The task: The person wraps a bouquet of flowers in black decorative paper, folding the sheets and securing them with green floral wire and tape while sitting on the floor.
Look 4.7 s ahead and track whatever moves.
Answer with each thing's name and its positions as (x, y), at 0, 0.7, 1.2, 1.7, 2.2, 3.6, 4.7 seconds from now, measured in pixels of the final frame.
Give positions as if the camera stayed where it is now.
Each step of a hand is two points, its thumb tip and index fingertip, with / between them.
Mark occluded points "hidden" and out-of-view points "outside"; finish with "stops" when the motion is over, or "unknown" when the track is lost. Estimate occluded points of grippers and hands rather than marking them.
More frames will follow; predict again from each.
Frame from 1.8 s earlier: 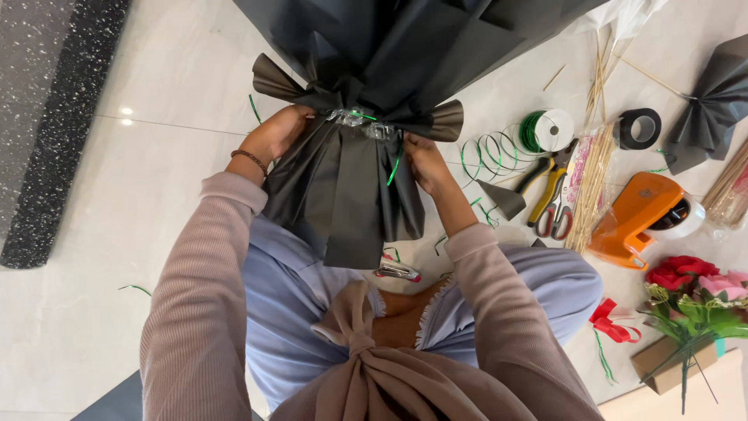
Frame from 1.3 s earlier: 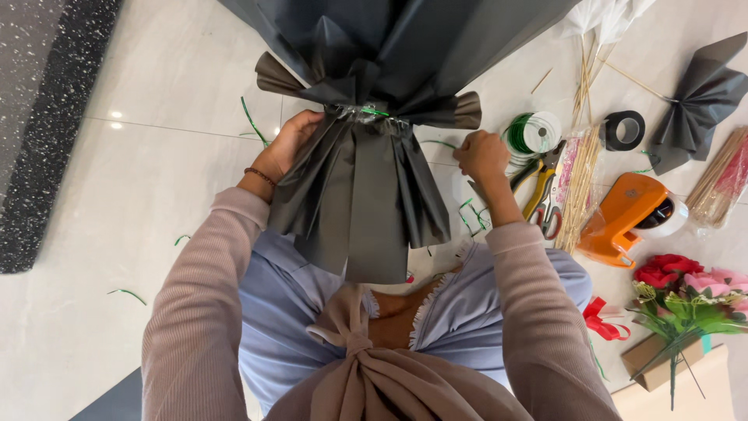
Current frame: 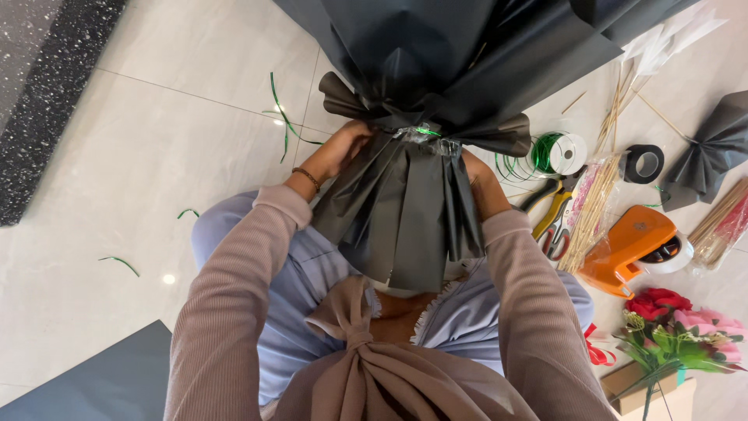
bouquet wrapped in black paper: (423, 94) (430, 94) (438, 100) (446, 107) stops
scissors with red and grey handles: (557, 234) (557, 234) (557, 234) (557, 234) (557, 234) (602, 256) (520, 168)
length of shiny green floral wire: (510, 166) (510, 161) (334, 101) (371, 145) (511, 180) (529, 180) (528, 161)
left hand: (378, 132)/(389, 128) (389, 140)/(389, 138) (335, 89)/(342, 109) (341, 147)/(351, 170) (501, 180)/(511, 174) (491, 172)/(503, 176) (489, 162)/(505, 163)
right hand: (483, 195)/(493, 190) (454, 156)/(467, 146) (466, 153)/(480, 139) (508, 162)/(510, 164) (495, 181)/(500, 178) (600, 267)/(592, 261) (514, 190)/(518, 190)

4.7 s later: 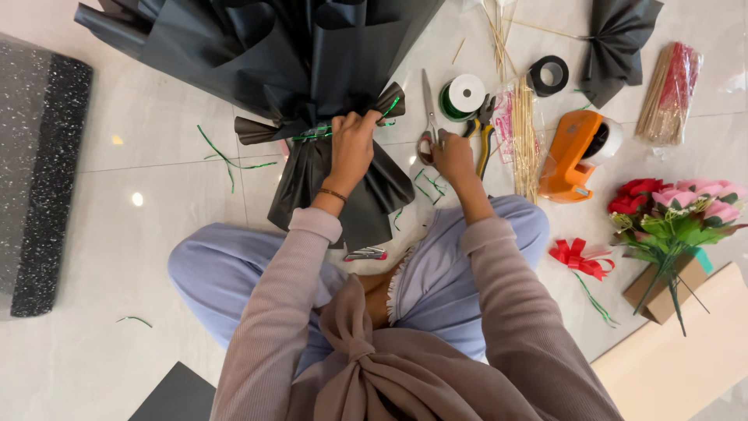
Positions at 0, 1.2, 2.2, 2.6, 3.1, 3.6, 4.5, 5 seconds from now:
bouquet wrapped in black paper: (306, 94) (306, 94) (306, 94) (312, 104) (317, 110) (314, 112) (306, 101) (310, 95)
length of shiny green floral wire: (386, 110) (348, 117) (328, 126) (322, 132) (332, 140) (332, 141) (319, 129) (341, 128)
left hand: (373, 127)/(384, 122) (363, 138)/(363, 146) (316, 144)/(315, 152) (284, 154)/(289, 152) (292, 146)/(285, 142) (289, 139)/(281, 140) (292, 150)/(297, 143) (339, 125)/(330, 131)
right hand: (429, 146)/(434, 145) (365, 128)/(362, 130) (370, 125)/(371, 115) (361, 132)/(360, 128) (365, 137)/(365, 130) (365, 137)/(369, 134) (365, 138)/(366, 122) (354, 134)/(359, 127)

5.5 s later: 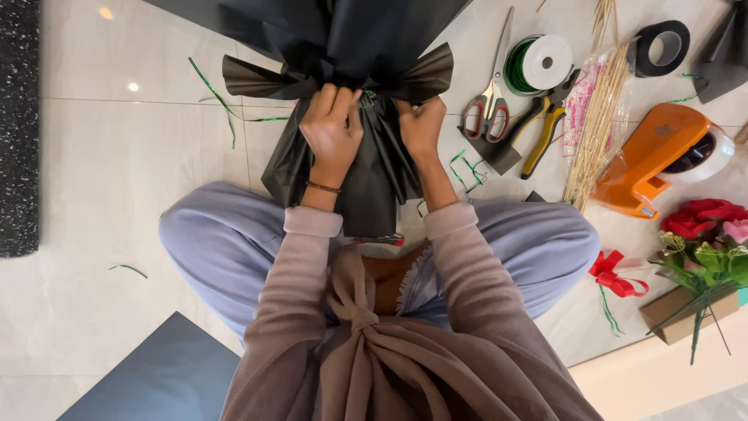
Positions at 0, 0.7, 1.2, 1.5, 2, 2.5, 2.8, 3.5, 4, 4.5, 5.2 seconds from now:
bouquet wrapped in black paper: (339, 66) (333, 60) (332, 66) (330, 73) (330, 79) (319, 71) (318, 71) (324, 76) stops
length of shiny green floral wire: (369, 95) (339, 94) (334, 101) (333, 100) (335, 93) (331, 101) (327, 100) (327, 94) (328, 91) (330, 93) (336, 93)
left hand: (359, 97)/(351, 119) (355, 107)/(358, 125) (356, 109)/(357, 121) (358, 107)/(359, 121) (348, 104)/(351, 116) (395, 99)/(388, 105) (379, 124)/(377, 123) (364, 119)/(370, 110) (365, 116)/(369, 103) (363, 119)/(367, 104) (384, 123)/(382, 113)
right hand: (402, 100)/(406, 118) (395, 101)/(397, 102) (399, 108)/(401, 115) (378, 101)/(387, 103) (373, 97)/(383, 95) (376, 112)/(377, 117) (377, 106)/(379, 106) (370, 120)/(367, 105) (375, 107)/(382, 109) (375, 119)/(388, 107) (478, 119)/(495, 120)

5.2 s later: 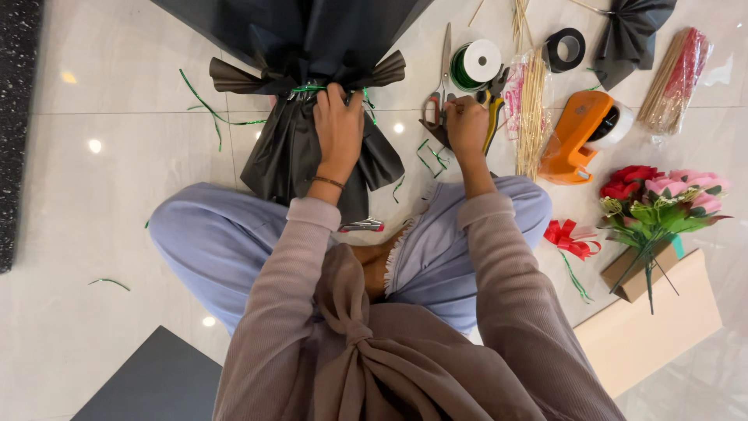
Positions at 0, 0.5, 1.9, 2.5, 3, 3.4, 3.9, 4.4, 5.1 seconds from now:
bouquet wrapped in black paper: (307, 61) (306, 63) (306, 63) (306, 63) (309, 61) (307, 61) (311, 65) (319, 40) (321, 23)
scissors with red and grey handles: (442, 89) (449, 111) (440, 141) (422, 121) stops
left hand: (360, 106)/(358, 96) (345, 96)/(345, 98) (376, 146)/(379, 145) (332, 132)/(336, 124) (337, 122)/(339, 105) (288, 106)/(285, 99) (249, 118)/(245, 112) (315, 79)/(302, 74) (225, 225)/(220, 211)
right hand: (438, 105)/(452, 106) (430, 140)/(427, 133) (428, 174)/(440, 181) (342, 98)/(343, 94) (345, 93)/(352, 101) (346, 104)/(357, 115) (434, 146)/(432, 146) (662, 270)/(654, 273) (567, 58)/(586, 53)

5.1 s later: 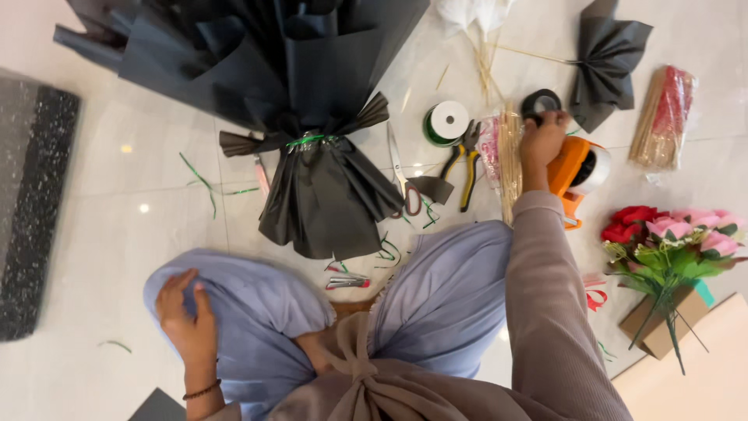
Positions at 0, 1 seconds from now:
roll of black tape: (541, 108) (469, 184)
left hand: (202, 289)/(197, 276) (259, 224)/(260, 231)
right hand: (535, 113)/(552, 108) (449, 194)/(463, 182)

